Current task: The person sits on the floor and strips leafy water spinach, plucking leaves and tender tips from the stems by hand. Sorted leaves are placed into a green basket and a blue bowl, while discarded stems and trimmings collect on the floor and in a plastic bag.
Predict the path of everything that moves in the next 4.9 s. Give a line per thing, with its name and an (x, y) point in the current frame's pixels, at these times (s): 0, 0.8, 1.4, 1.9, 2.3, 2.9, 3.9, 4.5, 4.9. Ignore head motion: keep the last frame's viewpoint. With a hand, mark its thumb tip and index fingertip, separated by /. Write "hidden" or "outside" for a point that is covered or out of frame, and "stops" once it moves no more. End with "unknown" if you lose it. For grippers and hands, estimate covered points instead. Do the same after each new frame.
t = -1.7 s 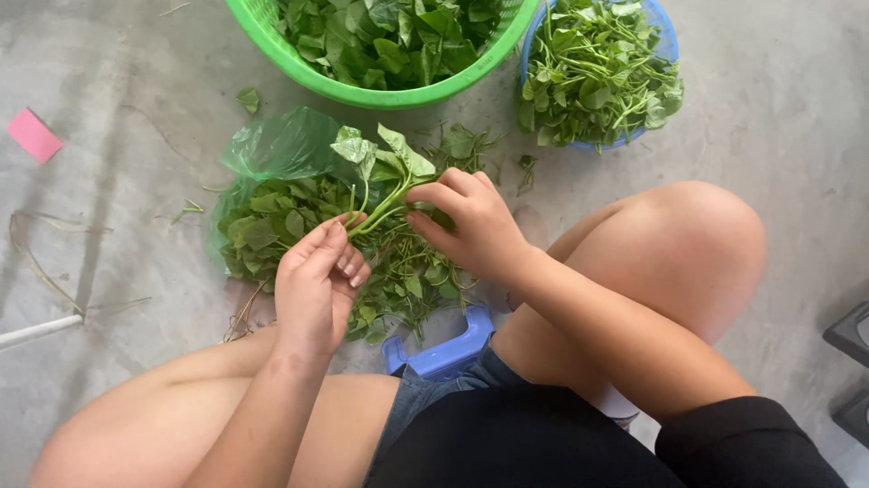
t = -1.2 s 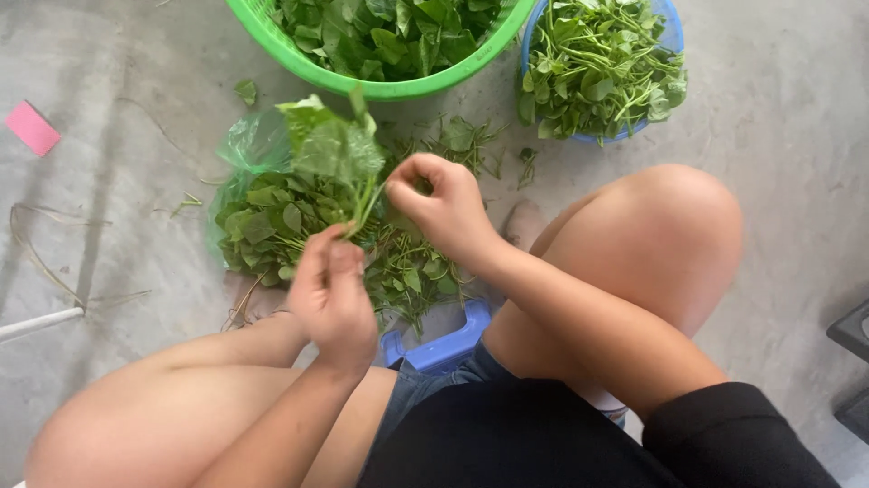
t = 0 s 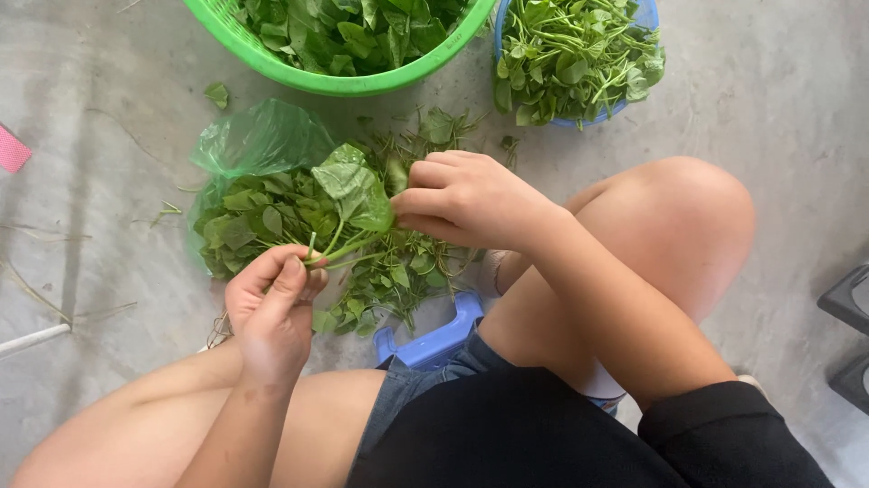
leafy water spinach sprig: (350, 214) (354, 214) (333, 206) (363, 237) (386, 204) (404, 249) (371, 242) (382, 239) (371, 251)
left hand: (293, 264)/(309, 253) (298, 254)/(316, 251) (280, 265)/(297, 257) (341, 264)/(350, 260) (381, 261)/(381, 253) (396, 294)/(393, 288) (363, 251)/(356, 237) (372, 245)/(364, 257) (354, 255)/(353, 254)
right hand: (408, 225)/(398, 209) (400, 244)/(397, 232) (470, 82)/(468, 89) (389, 245)/(382, 230) (419, 194)/(414, 188) (534, 64)/(525, 71) (394, 260)/(390, 241) (388, 256)/(388, 248) (526, 111)/(527, 105)

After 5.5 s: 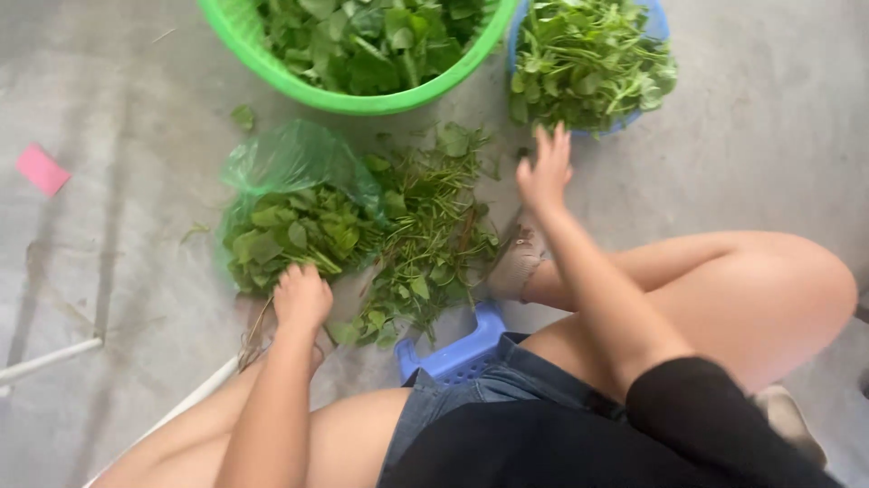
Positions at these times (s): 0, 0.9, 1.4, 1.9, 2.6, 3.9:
leafy water spinach sprig: hidden (231, 246) (341, 238) (379, 207) (374, 231) (380, 237)
left hand: (327, 284)/(311, 267) (284, 231)/(287, 229) (280, 220)/(290, 221) (328, 245)/(332, 239) (317, 299)/(309, 297) (264, 261)/(275, 264)
right hand: (523, 164)/(537, 129) (465, 249)/(463, 233) (430, 242)/(419, 232) (394, 278)/(389, 271) (432, 232)/(423, 231) (523, 153)/(515, 152)

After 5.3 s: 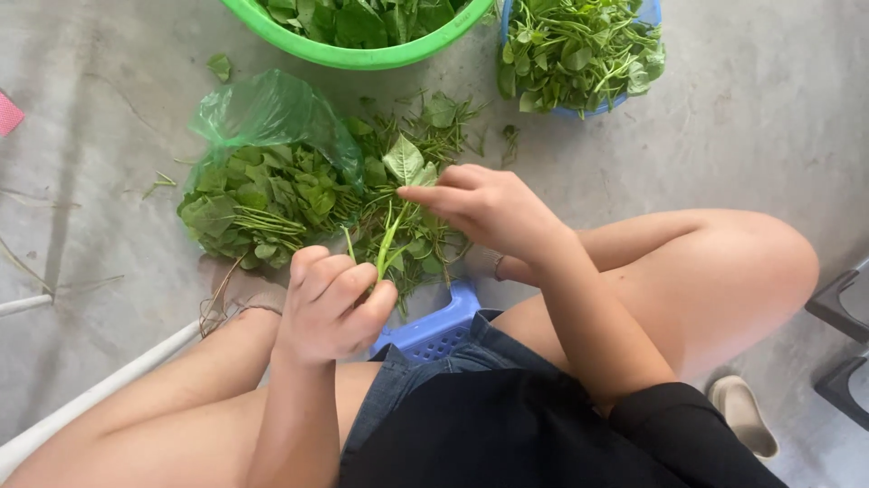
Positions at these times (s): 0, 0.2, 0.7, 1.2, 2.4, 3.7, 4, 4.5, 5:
leafy water spinach sprig: (395, 217) (397, 233) (386, 230) (347, 174) hidden hidden hidden hidden hidden
leafy water spinach sprig: hidden hidden hidden hidden hidden (287, 181) (371, 215) (381, 171) (388, 155)
left hand: (386, 290)/(390, 288) (389, 287)/(398, 286) (391, 282)/(407, 275) (303, 193)/(314, 183) (382, 253)/(380, 246) (174, 162)/(184, 167) (300, 170)/(307, 179) (326, 164)/(324, 170) (297, 169)/(302, 174)
right hand: (439, 211)/(408, 190) (428, 215)/(414, 205) (475, 145)/(479, 147) outside (632, 7)/outside (497, 133)/(485, 126) (394, 207)/(377, 183) (392, 214)/(390, 196) (386, 210)/(384, 192)

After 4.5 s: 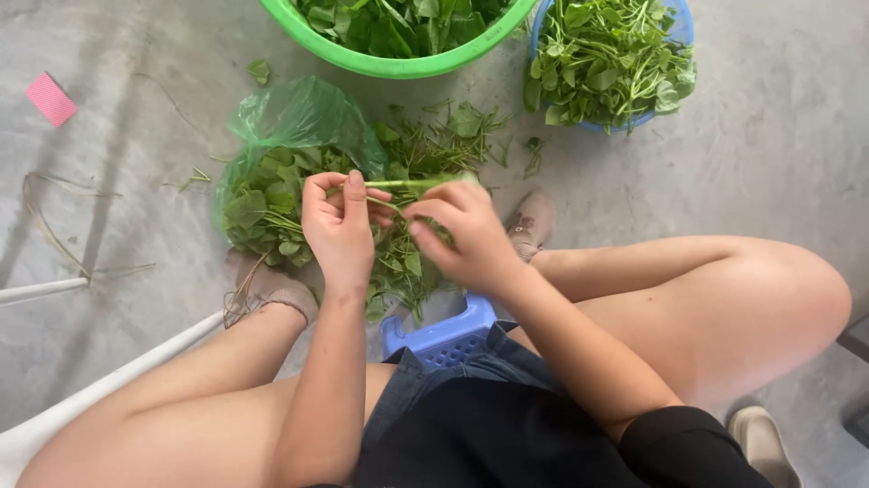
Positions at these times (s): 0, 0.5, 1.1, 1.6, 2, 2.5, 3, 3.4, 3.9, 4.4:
leafy water spinach sprig: (407, 184) (414, 169) (418, 171) (415, 189) (420, 195) (425, 199) (441, 208) (468, 222) (446, 235) (457, 238)
left hand: (356, 175)/(353, 181) (328, 179)/(332, 184) (331, 239)/(316, 229) (330, 233)/(314, 230) (344, 240)/(323, 235) (377, 243)/(352, 239) (387, 245)/(365, 237) (429, 291)/(412, 284) (412, 289)/(389, 286) (431, 277)/(417, 278)
right hand: (415, 226)/(414, 209) (409, 221)/(408, 204) (425, 228)/(418, 233) (499, 165)/(501, 150) (441, 195)/(446, 182) (442, 198)/(446, 184) (465, 183)/(472, 171) (519, 154)/(513, 156) (483, 188)/(445, 180) (490, 182)/(457, 185)

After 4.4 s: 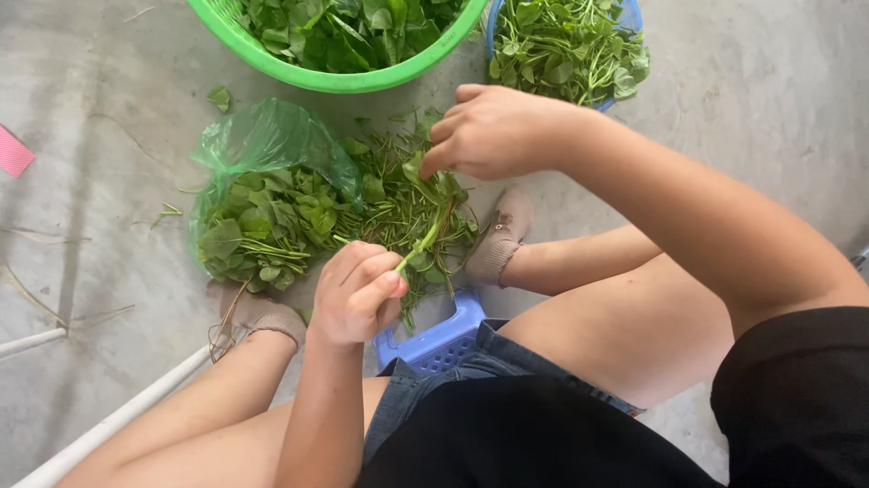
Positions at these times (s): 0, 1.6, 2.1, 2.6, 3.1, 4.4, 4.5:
leafy water spinach sprig: (430, 228) (417, 203) (394, 204) (431, 216) (432, 209) hidden hidden
left hand: (408, 269)/(392, 271) (376, 218)/(369, 214) (388, 213)/(384, 207) (428, 217)/(424, 217) (423, 212)/(420, 211) (319, 257)/(317, 245) (302, 264)/(306, 252)
right hand: (458, 169)/(426, 176) outside (406, 209)/(412, 207) (437, 219)/(438, 216) (438, 213)/(437, 213) (558, 100)/(557, 64) (527, 142)/(510, 112)

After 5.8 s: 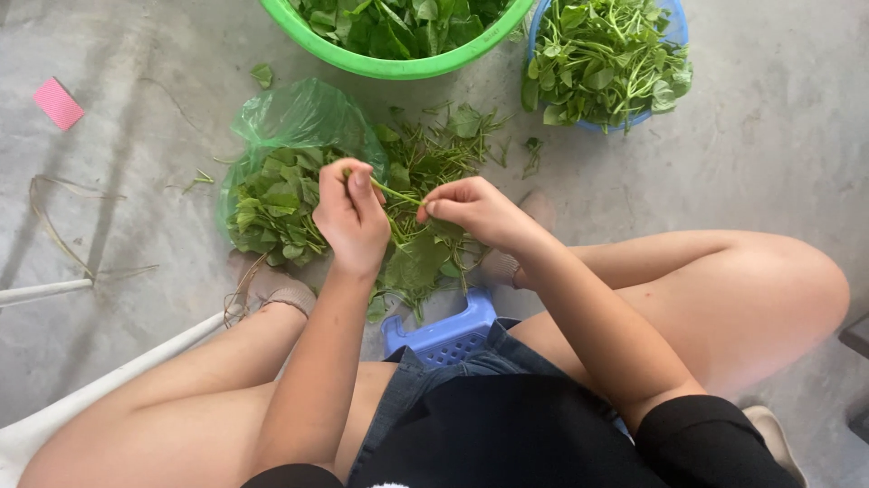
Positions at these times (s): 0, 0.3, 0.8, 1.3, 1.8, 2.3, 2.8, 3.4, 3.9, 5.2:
leafy water spinach sprig: (405, 217) (416, 225) (393, 197) (396, 194) (340, 251) (357, 255) (302, 247) (360, 208) (370, 208) (352, 145)
left hand: (362, 169)/(367, 170) (382, 213)/(377, 203) (355, 161)/(353, 165) (344, 189)/(346, 182) (197, 188)/(239, 195) (249, 174)/(292, 186) (146, 238)/(193, 216) (291, 133)/(297, 145) (297, 151)/(301, 150) (315, 140)/(325, 125)
right hand: (429, 207)/(422, 220) (445, 194)/(439, 200) (402, 231)/(406, 219) (413, 213)/(399, 222) (441, 183)/(433, 194) (394, 266)/(387, 260) (413, 257)/(408, 263) (387, 235)/(393, 217) (404, 226)/(401, 226) (373, 161)/(358, 143)

